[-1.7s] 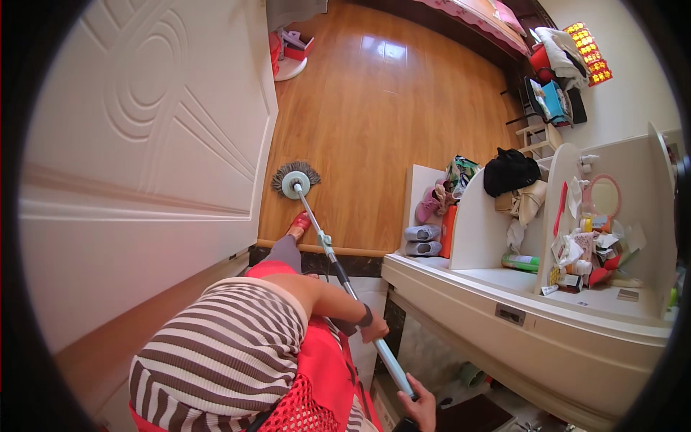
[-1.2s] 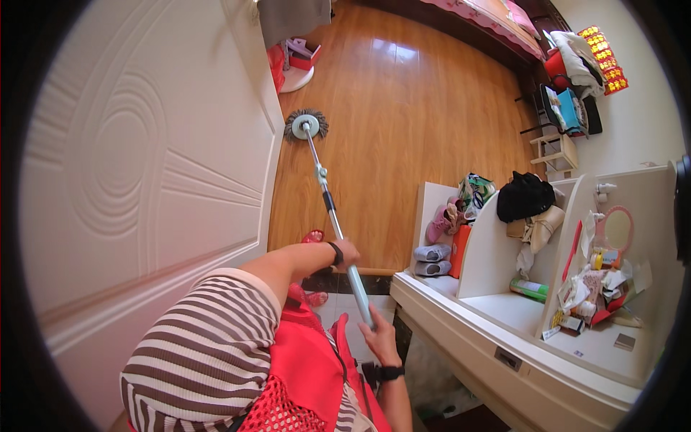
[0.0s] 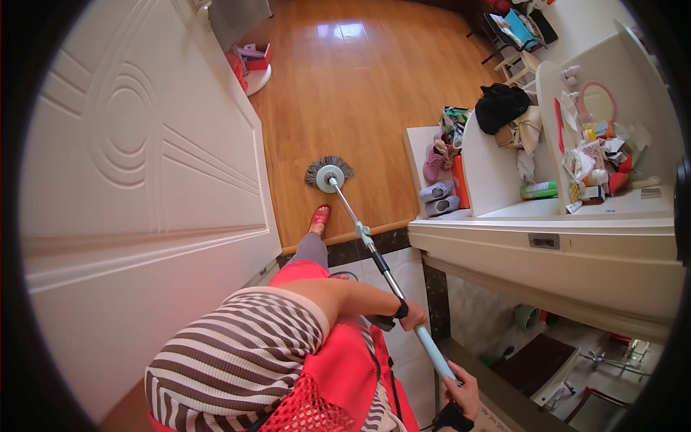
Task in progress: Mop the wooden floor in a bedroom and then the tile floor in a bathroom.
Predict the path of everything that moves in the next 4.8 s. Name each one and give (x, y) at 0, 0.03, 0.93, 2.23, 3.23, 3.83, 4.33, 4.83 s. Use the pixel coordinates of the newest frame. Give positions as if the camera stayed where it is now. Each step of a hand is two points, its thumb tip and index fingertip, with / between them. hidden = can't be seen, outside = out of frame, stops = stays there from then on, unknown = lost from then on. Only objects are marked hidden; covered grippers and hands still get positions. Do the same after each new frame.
light blue spin mop: (379, 261) (378, 260) (327, 74) (391, 205) (383, 163) (413, 283) (415, 165) (410, 125)
left hand: (406, 323)/(412, 324) (406, 325)/(411, 325) (342, 109)/(342, 111) (414, 273)/(417, 272) (397, 228)/(400, 227) (417, 348)/(423, 349) (425, 217)/(427, 215) (410, 171)/(411, 171)
right hand: (442, 376)/(447, 361) (441, 377)/(445, 362) (353, 138)/(362, 128) (456, 322)/(457, 316) (424, 280)/(431, 266) (452, 402)/(448, 399) (457, 264)/(457, 262) (435, 214)/(439, 207)

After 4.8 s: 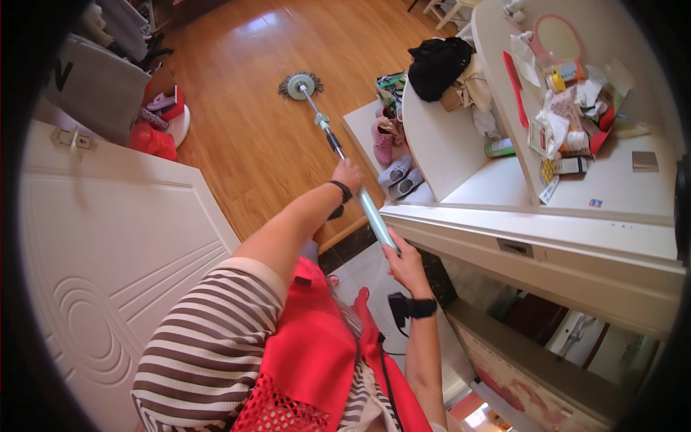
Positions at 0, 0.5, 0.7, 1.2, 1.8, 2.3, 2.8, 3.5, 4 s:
light blue spin mop: (333, 140) (403, 274) (407, 298) (385, 244) (313, 142) (376, 259) (394, 282) (288, 125) (351, 239)
left hand: (353, 183)/(354, 181) (418, 326)/(419, 325) (415, 350)/(417, 349) (404, 297)/(407, 295) (321, 188)/(329, 176) (400, 320)/(403, 319) (415, 331)/(418, 325) (303, 164)/(308, 152) (376, 287)/(377, 282)
right hand: (385, 246)/(389, 231) (449, 394)/(456, 380) (434, 417)/(448, 401) (440, 376)/(450, 353) (354, 246)/(360, 221) (437, 386)/(444, 373) (467, 377)/(472, 372) (327, 208)/(334, 189) (418, 346)/(425, 330)

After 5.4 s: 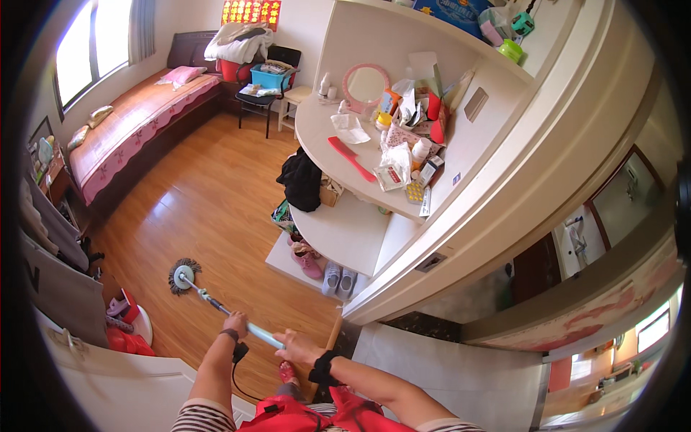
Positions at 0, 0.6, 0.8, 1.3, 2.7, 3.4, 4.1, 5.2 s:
light blue spin mop: (215, 303) (303, 362) (353, 376) (369, 382) (348, 396) (374, 390) (256, 389) (433, 419)
left hand: (246, 330)/(246, 322) (348, 376)/(346, 372) (400, 388)/(399, 385) (417, 400)/(415, 392) (393, 396)/(392, 395) (420, 398)/(420, 395) (288, 395)/(287, 388) (480, 414)/(474, 411)
right hand: (278, 353)/(275, 338) (411, 391)/(403, 378) (469, 396)/(466, 382) (481, 388)/(486, 380) (465, 397)/(453, 387) (487, 402)/(485, 389) (354, 421)/(337, 407) (538, 406)/(531, 398)

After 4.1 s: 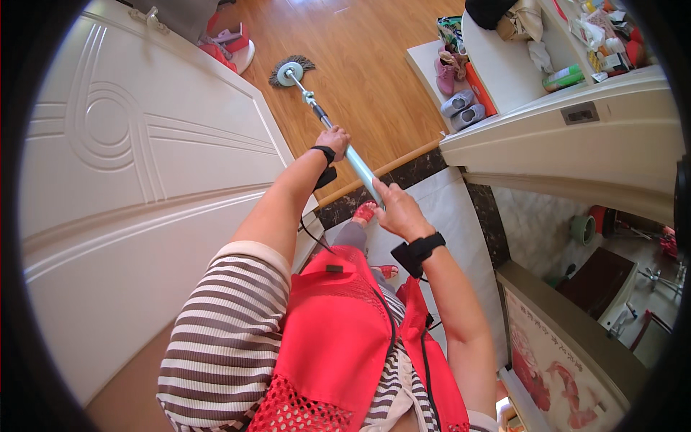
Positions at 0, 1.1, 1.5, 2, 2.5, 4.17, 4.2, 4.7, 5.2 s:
light blue spin mop: (320, 112) (425, 297) (380, 228) (344, 153) (436, 258) (442, 191) (441, 182) (389, 130) (405, 226)
left hand: (340, 152)/(345, 144) (450, 343)/(449, 335) (402, 269)/(401, 263) (362, 181)/(363, 178) (450, 308)/(453, 309) (441, 248)/(444, 247) (442, 236)/(446, 235) (403, 176)/(408, 169) (433, 248)/(434, 244)
right hand: (378, 210)/(378, 181) (485, 398)/(494, 382) (453, 331)/(460, 313) (412, 249)/(416, 224) (480, 380)/(492, 363) (444, 329)/(462, 311) (446, 317)/(464, 298) (429, 247)/(440, 221) (482, 322)/(486, 299)

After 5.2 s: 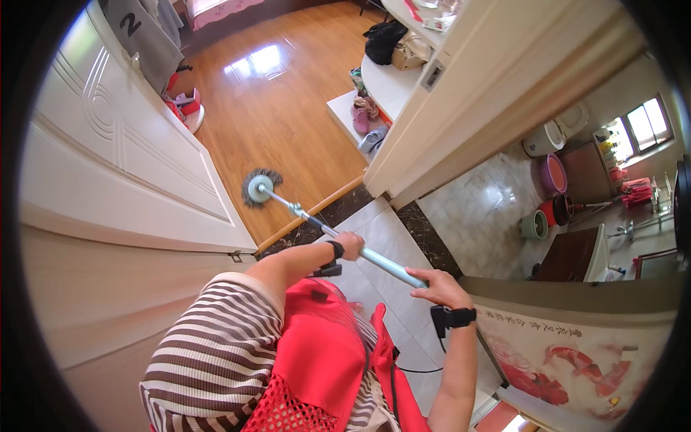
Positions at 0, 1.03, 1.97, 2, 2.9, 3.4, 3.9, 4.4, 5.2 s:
light blue spin mop: (314, 222) (465, 268) (545, 226) (546, 224) (547, 220) (564, 194) (576, 169) (570, 187) (570, 186)
left hand: (355, 252)/(356, 250) (478, 320)/(479, 316) (471, 219)/(468, 215) (469, 214)/(465, 210) (513, 181)/(511, 181) (531, 179)/(528, 179) (555, 188)/(561, 188) (557, 203)/(556, 203) (555, 201)/(555, 202)
right hand: (412, 295)/(409, 271) (545, 353)/(552, 335) (541, 287)/(546, 285) (542, 284)/(546, 283) (562, 275)/(565, 275) (570, 234)/(571, 236) (576, 195)/(577, 197) (591, 191)/(593, 197) (587, 191)/(588, 198)

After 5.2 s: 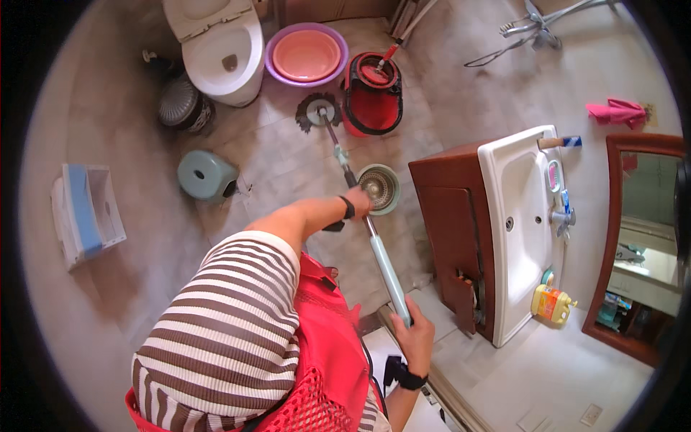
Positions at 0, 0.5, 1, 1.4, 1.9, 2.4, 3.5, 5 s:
light blue spin mop: (350, 179) (318, 162) (259, 200) (313, 260) (354, 299) (409, 294) (404, 187) (400, 153)
left hand: (356, 213)/(359, 212) (338, 189)/(343, 186) (283, 212)/(283, 209) (339, 278)/(339, 268) (363, 322)/(361, 307) (409, 340)/(410, 329) (388, 217)/(391, 210) (380, 182)/(382, 185)
right hand: (395, 315)/(410, 297) (383, 292)/(397, 266) (340, 312)/(344, 289) (390, 382)/(400, 364) (424, 431)/(439, 419) outside (449, 341)/(458, 331) (427, 311)/(432, 308)

